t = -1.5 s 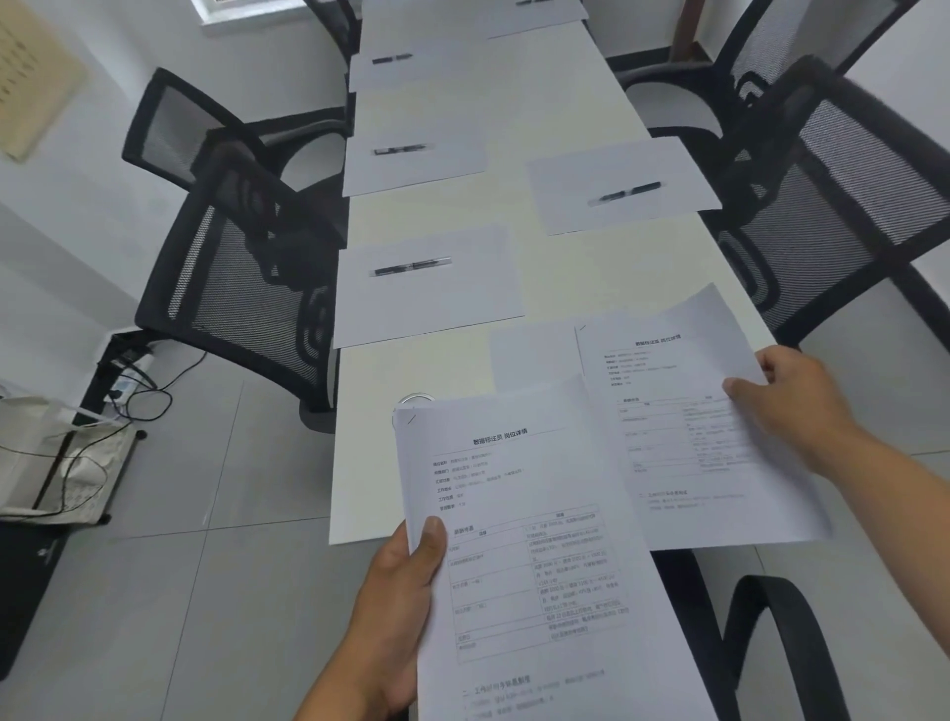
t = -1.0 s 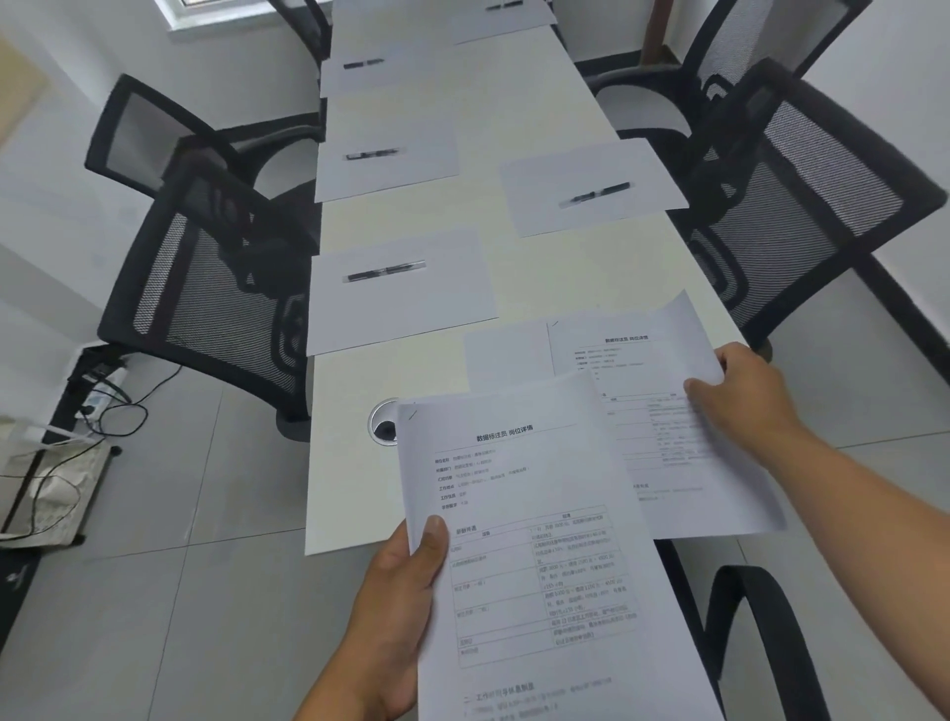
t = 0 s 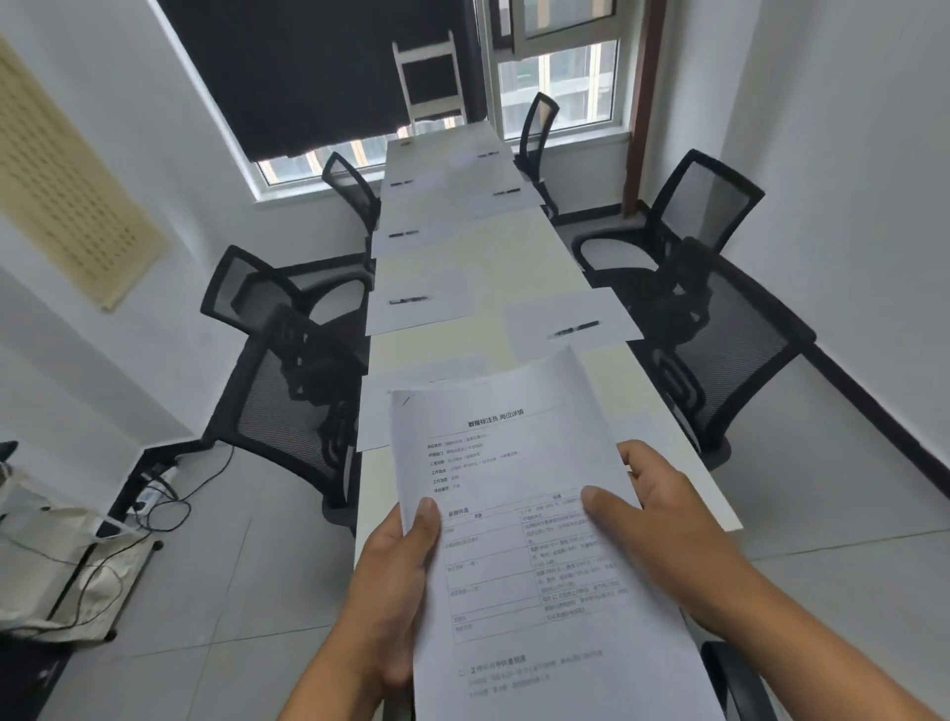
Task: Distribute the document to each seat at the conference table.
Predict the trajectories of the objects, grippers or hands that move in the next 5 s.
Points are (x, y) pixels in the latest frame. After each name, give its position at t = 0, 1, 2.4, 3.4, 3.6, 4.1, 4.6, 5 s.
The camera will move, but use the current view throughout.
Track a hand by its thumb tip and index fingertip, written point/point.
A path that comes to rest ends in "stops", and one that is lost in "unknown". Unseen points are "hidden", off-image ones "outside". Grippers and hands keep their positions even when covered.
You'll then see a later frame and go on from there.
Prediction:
stack of printed documents: (534, 538) outside (208, 349) (319, 343) (335, 345) (365, 361) (371, 349) (377, 351)
stapled printed document: hidden hidden hidden hidden hidden hidden (408, 444) (425, 460)
left hand: (432, 504)/(456, 493) outside (196, 315)/(213, 326) (324, 314)/(336, 323) (344, 313)/(356, 323) (381, 323)/(389, 338) (385, 318)/(395, 334) (387, 309)/(397, 324)
right hand: (586, 484)/(584, 470) (54, 538)/(51, 515) (236, 351)/(237, 338) (343, 350)/(347, 344) (360, 354)/(363, 348) (386, 383)/(393, 369) (407, 430)/(407, 431) (418, 443)/(420, 444)

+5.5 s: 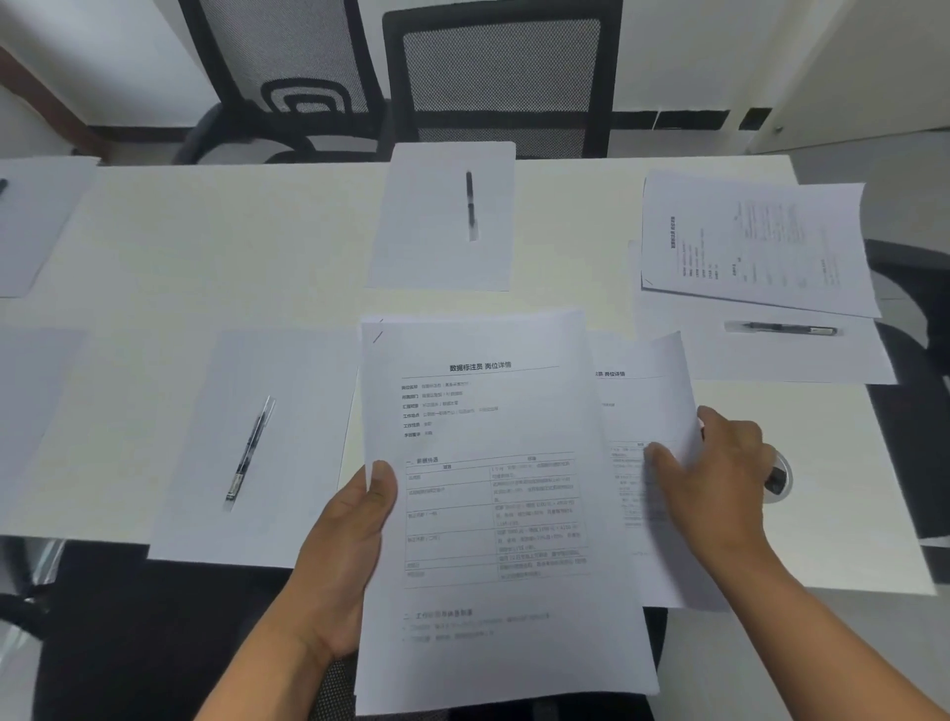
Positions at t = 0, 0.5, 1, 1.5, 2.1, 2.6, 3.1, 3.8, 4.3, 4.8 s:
stack of printed documents: (493, 508) (476, 503) (374, 555) (382, 671) (214, 619) (117, 575) (138, 551) (81, 549) (98, 551) (116, 559)
stapled printed document: (653, 468) (640, 446) stops
stapled printed document: hidden hidden hidden hidden hidden hidden hidden (334, 492) (399, 476) (405, 442)
left hand: (386, 463)/(420, 453) (358, 464)/(398, 451) (236, 512)/(296, 490) (207, 627)/(280, 585) (73, 570)/(148, 546) (9, 526)/(77, 512) (23, 516)/(87, 502) (11, 514)/(77, 496) outside/(54, 511) (6, 531)/(71, 517)
right hand: (656, 454)/(686, 435) (581, 421)/(603, 485) (461, 503)/(462, 509) (485, 593)/(503, 568) (310, 567)/(322, 557) (199, 541)/(205, 535) (224, 513)/(226, 511) (303, 488)/(307, 486) (366, 471)/(374, 471) (376, 436)/(388, 439)

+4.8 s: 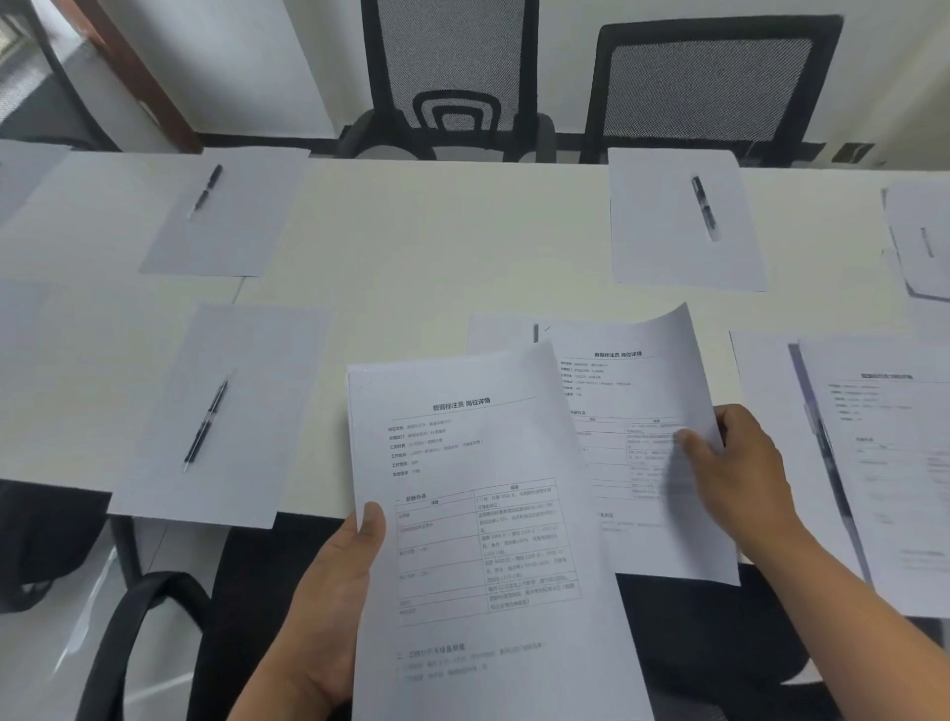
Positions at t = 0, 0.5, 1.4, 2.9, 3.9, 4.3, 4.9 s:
stack of printed documents: (482, 538) (502, 535) (480, 535) hidden hidden hidden hidden
stapled printed document: (638, 443) (649, 442) (616, 393) stops
left hand: (382, 500)/(417, 492) (399, 497)/(437, 492) (318, 477)/(377, 460) unknown
right hand: (690, 428)/(699, 432) (683, 437)/(709, 431) (615, 497)/(602, 459) unknown

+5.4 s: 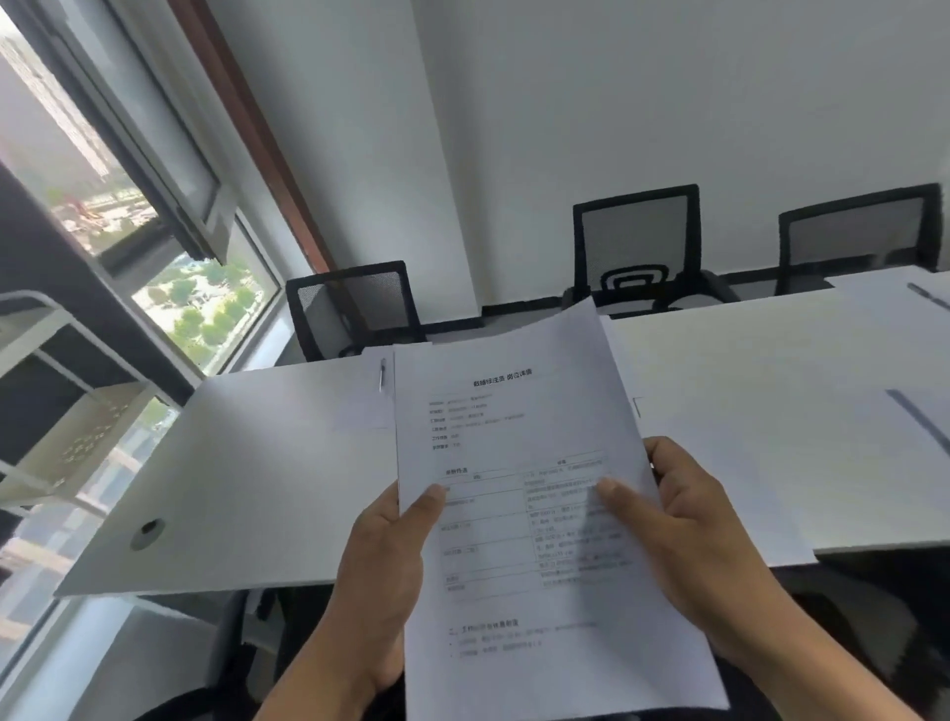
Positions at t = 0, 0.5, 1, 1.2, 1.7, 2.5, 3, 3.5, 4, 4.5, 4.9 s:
stack of printed documents: (534, 520) (553, 491) (607, 481) (632, 477) (660, 469) (636, 464) (650, 461) (644, 466) (649, 469) (667, 464) (618, 453)
stapled printed document: hidden hidden hidden hidden hidden (711, 500) (795, 498) (794, 507) (796, 516) (781, 499) (781, 499)
left hand: (436, 488)/(463, 476) (503, 471)/(512, 462) (548, 458)/(566, 458) (569, 456)/(589, 459) (598, 449)/(615, 451) (621, 432)/(634, 438) (602, 435)/(620, 439) (592, 440)/(609, 447) (596, 442)/(612, 445) (617, 434)/(629, 440) (559, 427)/(574, 433)
right hand: (604, 473)/(600, 461) (610, 467)/(600, 465) (650, 464)/(665, 453) (675, 458)/(688, 458) (706, 456)/(712, 462) (759, 459)/(777, 483) (813, 462)/(845, 488) (822, 471)/(852, 491) (818, 473)/(843, 467) (804, 439)/(805, 448) (667, 424)/(680, 423)

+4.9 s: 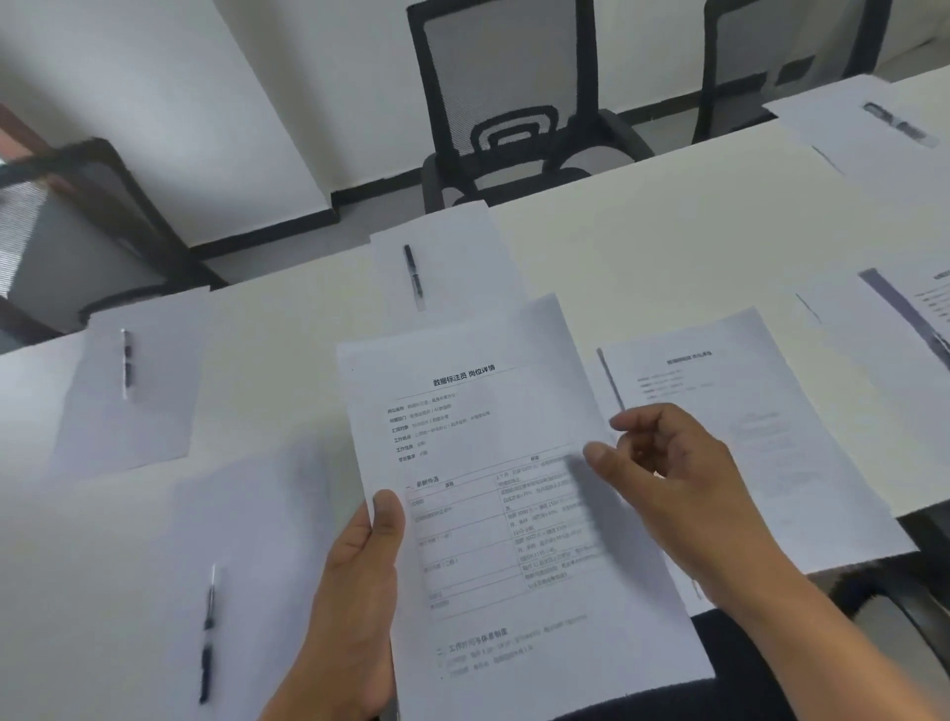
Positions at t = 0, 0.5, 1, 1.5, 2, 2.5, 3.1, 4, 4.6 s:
stack of printed documents: (508, 517) (282, 610) (199, 665) (192, 665) (191, 675) (58, 720) (111, 681) (213, 627) (210, 589)
stapled printed document: hidden hidden hidden hidden hidden (311, 584) (349, 564) (375, 490) (375, 490)
left hand: (391, 489)/(427, 471) (144, 616)/(203, 584) (55, 707)/(110, 682) (48, 697)/(108, 664) (61, 697)/(93, 684) outside/(6, 709) outside/(26, 693) (108, 635)/(147, 622) (86, 576)/(74, 597)
right hand: (590, 445)/(610, 429) (362, 526)/(379, 510) (283, 565)/(289, 562) (271, 567)/(277, 568) (289, 569)/(292, 573) (349, 522)/(355, 529) (370, 517)/(377, 527) (373, 522)/(390, 523) (313, 534)/(308, 525)

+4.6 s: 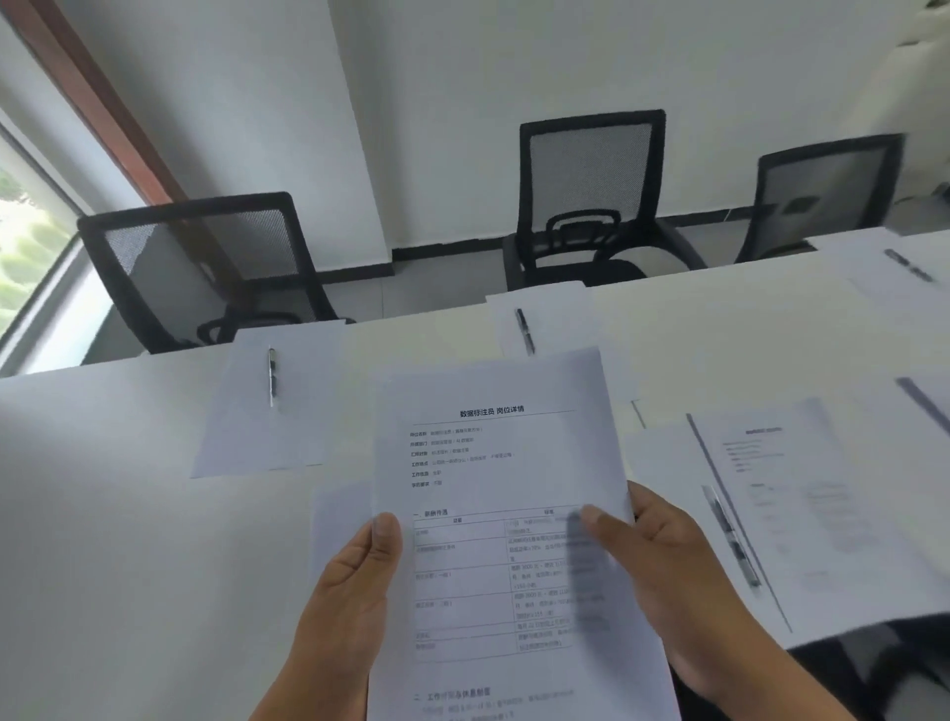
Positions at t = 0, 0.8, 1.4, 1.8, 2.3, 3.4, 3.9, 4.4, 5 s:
stack of printed documents: (512, 543) hidden hidden hidden hidden hidden hidden hidden outside

